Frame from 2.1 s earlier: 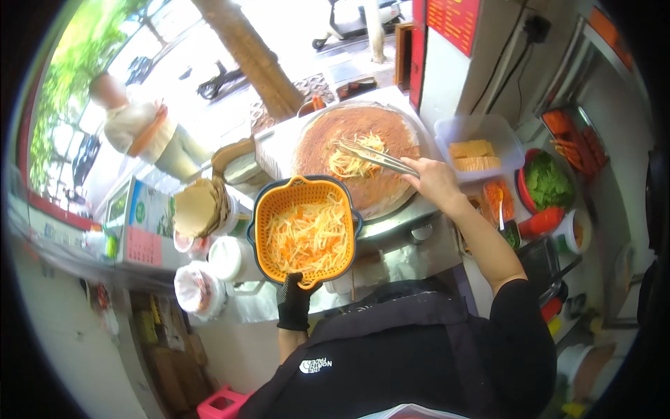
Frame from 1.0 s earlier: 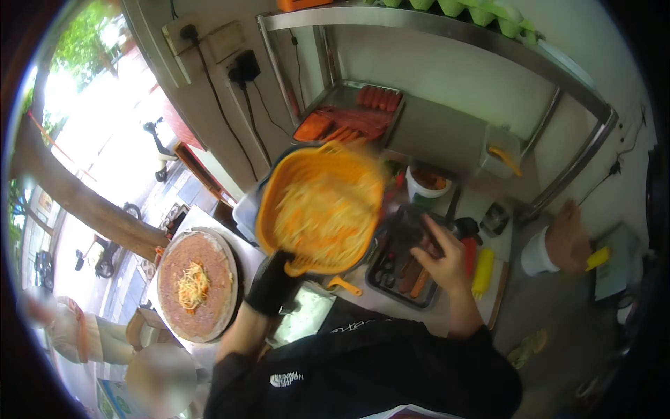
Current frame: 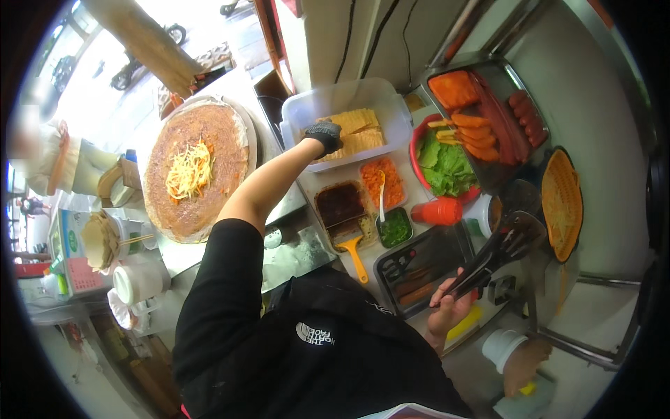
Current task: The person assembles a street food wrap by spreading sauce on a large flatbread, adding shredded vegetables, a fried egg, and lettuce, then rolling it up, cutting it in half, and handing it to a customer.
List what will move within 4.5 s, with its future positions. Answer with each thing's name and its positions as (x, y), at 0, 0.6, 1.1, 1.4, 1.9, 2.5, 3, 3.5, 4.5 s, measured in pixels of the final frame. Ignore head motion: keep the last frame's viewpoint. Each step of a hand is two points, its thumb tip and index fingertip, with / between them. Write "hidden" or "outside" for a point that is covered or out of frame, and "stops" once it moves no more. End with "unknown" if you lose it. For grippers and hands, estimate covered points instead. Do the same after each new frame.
metal tongs: (487, 260) (467, 230) (439, 216) (396, 211) (411, 203) (437, 168) (385, 234) (420, 223) (459, 175)
rectangular crispy cracker: hidden (342, 122) (220, 125) (188, 167) stops
large green lettuce leaf: hidden hidden hidden hidden hidden (441, 155) (327, 178) (269, 177) (308, 250)
left hand: (341, 145)/(339, 131) (346, 144)/(345, 138) (200, 133)/(204, 127) (172, 171)/(171, 162) (173, 165)/(167, 148) (278, 244)/(278, 228) (330, 200)/(343, 189) (283, 209)/(300, 199) (291, 253)/(291, 244)
right hand: (450, 297)/(462, 266) (432, 273)/(447, 243) (411, 270)/(421, 241) (386, 268)/(395, 246) (399, 236)/(407, 235) (440, 192)/(442, 195) (415, 284)/(414, 264) (424, 270)/(430, 254) (463, 197)/(471, 197)

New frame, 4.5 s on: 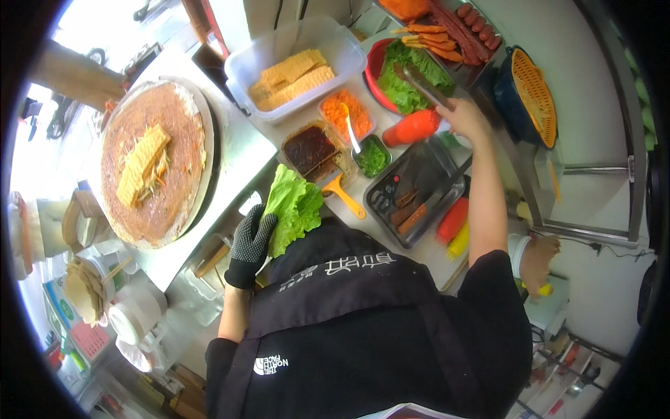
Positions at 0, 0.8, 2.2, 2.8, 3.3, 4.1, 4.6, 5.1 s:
metal tongs: (427, 89) (427, 85) (461, 115) (448, 106) (452, 154) (415, 192) stops
large green lettuce leaf: (292, 207) (321, 168) (327, 83) (325, 83) (319, 141) (310, 172) (297, 197) (311, 206)
left hand: (275, 216)/(271, 207) (303, 175)/(301, 171) (321, 93)/(335, 84) (319, 93)/(334, 85) (326, 165)/(329, 148) (309, 188)/(310, 172) (290, 203)/(296, 191) (302, 215)/(311, 202)
right hand: (439, 109)/(445, 109) (437, 100)/(441, 102) (491, 158)/(484, 145) (469, 143)/(468, 133) (446, 184)/(455, 178) (447, 92)/(447, 93) (409, 85)/(408, 86) (421, 85)/(425, 83)

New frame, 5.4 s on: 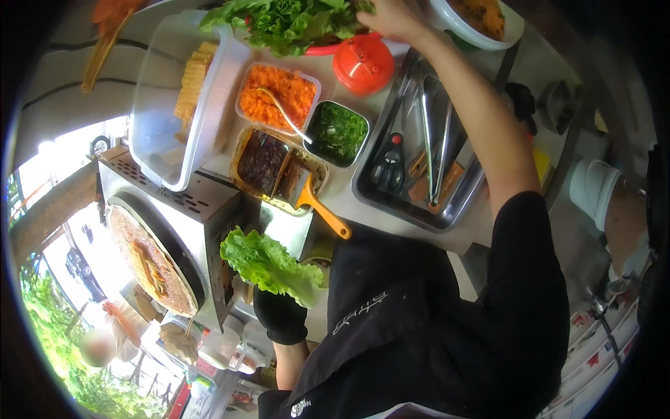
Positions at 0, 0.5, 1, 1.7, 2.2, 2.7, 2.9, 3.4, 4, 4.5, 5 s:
large green lettuce leaf: (271, 266) (274, 264) (274, 265) (266, 278) (276, 275) (252, 275) (238, 284) (222, 307) (226, 367) (278, 353) (247, 346)
small green lettuce leaf: hidden hidden hidden hidden (367, 6) outside (497, 41) (231, 350) hidden hidden hidden
left hand: (264, 284)/(274, 263) (262, 282)/(271, 260) (263, 281)/(272, 259) (280, 290)/(272, 264) (286, 293)/(282, 271) (279, 295)/(262, 275) (262, 298)/(240, 278) (215, 319)/(217, 304) (226, 366)/(227, 357) (280, 359)/(278, 358) (258, 349)/(245, 332)
right hand: (367, 17)/(368, 5) outside outside (343, 7)/(348, 3) outside outside (509, 90)/(496, 62) (221, 343)/(211, 339) (212, 363)/(205, 364) (249, 373)/(241, 365) (240, 343)/(238, 335)

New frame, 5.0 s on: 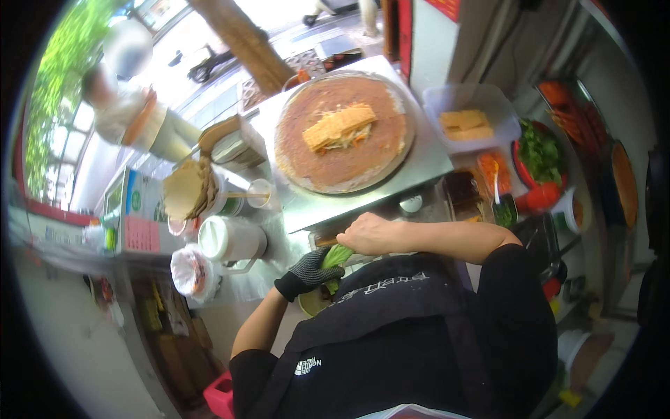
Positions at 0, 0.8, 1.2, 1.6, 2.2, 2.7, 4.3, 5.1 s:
metal tongs: (525, 256) (525, 256) (528, 254) (529, 234) (428, 195) (421, 201) (414, 173) (443, 164)
large green lettuce leaf: (336, 260) (436, 229) (408, 201) (325, 186) (307, 185) (385, 153) (340, 105) (387, 184)
left hand: (344, 272)/(341, 251) (423, 236)/(422, 237) (404, 212)/(409, 208) (333, 196)/(339, 192) (326, 202)/(320, 190) (378, 169)/(371, 154) (341, 128)/(338, 125) (379, 198)/(378, 185)
right hand: (351, 249)/(355, 243) (467, 235)/(465, 226) (514, 267)/(524, 271) (502, 246)/(507, 239) (446, 224)/(437, 227) (436, 218)/(427, 221) (435, 203)/(438, 184) (444, 199)/(441, 199)

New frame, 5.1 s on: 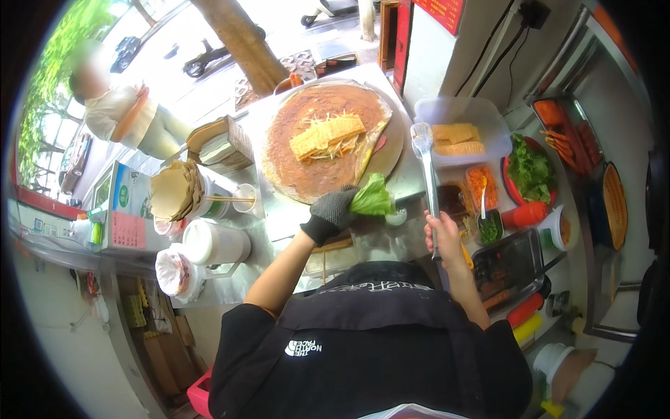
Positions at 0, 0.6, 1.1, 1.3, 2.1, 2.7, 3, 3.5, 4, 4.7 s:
metal tongs: (429, 180) (396, 197) (424, 194) (414, 193) (417, 205) (410, 176) (421, 178) (445, 162) (371, 147) (394, 153)
large round flatbread: (325, 141) (327, 140) (327, 140) (327, 140) (329, 137) (327, 127) (324, 131) (330, 142) stops
large green lettuce leaf: (372, 198) (323, 220) (324, 215) (323, 205) (383, 153) (350, 119) (364, 132) (390, 210) (306, 200) (303, 165)
strip of bacon: (380, 141) (380, 141) (380, 141) (380, 141) (364, 158) (352, 169) (361, 164) (418, 124) (305, 121) (327, 132)
left hand: (363, 211)/(363, 198) (329, 237)/(322, 222) (330, 231)/(324, 217) (330, 223)/(323, 209) (369, 162)/(362, 159) (350, 139)/(340, 134) (365, 151)/(356, 144) (379, 219)/(377, 200) (312, 213)/(302, 204) (309, 182)/(291, 163)
right hand: (429, 216)/(426, 215) (406, 227)/(417, 199) (427, 231)/(434, 217) (425, 233)/(424, 226) (429, 229)/(421, 224) (423, 200)/(417, 199) (436, 207)/(427, 201) (455, 209)/(444, 195) (388, 186)/(378, 177) (393, 188)/(389, 187)

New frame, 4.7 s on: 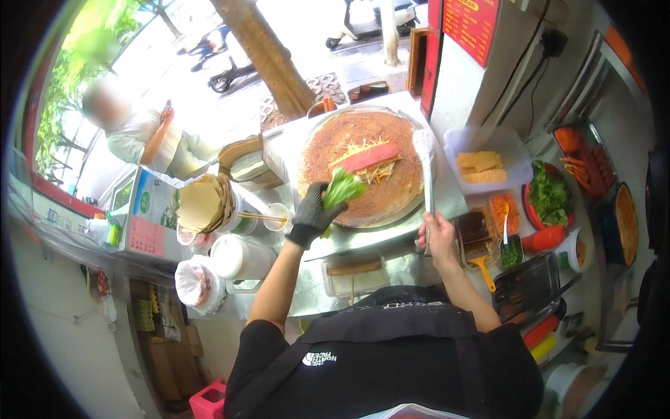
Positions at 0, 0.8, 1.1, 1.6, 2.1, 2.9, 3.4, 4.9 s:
metal tongs: (427, 180) (400, 186) (399, 185) (468, 176) (443, 201) (397, 127) (424, 136) (434, 197)
large round flatbread: (361, 168) (361, 168) (361, 168) (361, 168) (361, 168) (360, 151) (360, 152) (346, 153)
large green lettuce leaf: (341, 190) (366, 154) (367, 157) (369, 157) (370, 157) hidden hidden hidden
left hand: (346, 206)/(329, 186) (354, 168)/(355, 153) (357, 166)/(358, 157) (350, 152)/(349, 149) (353, 164)/(350, 161) (338, 149)/(340, 149) (379, 172)/(369, 147) (365, 182)/(377, 155)
right hand: (426, 213)/(421, 213) (409, 212)/(402, 215) (412, 207)/(402, 208) (486, 207)/(491, 185) (492, 195)/(476, 187) (433, 122)/(425, 113) (441, 153)/(444, 154) (445, 219)/(440, 221)

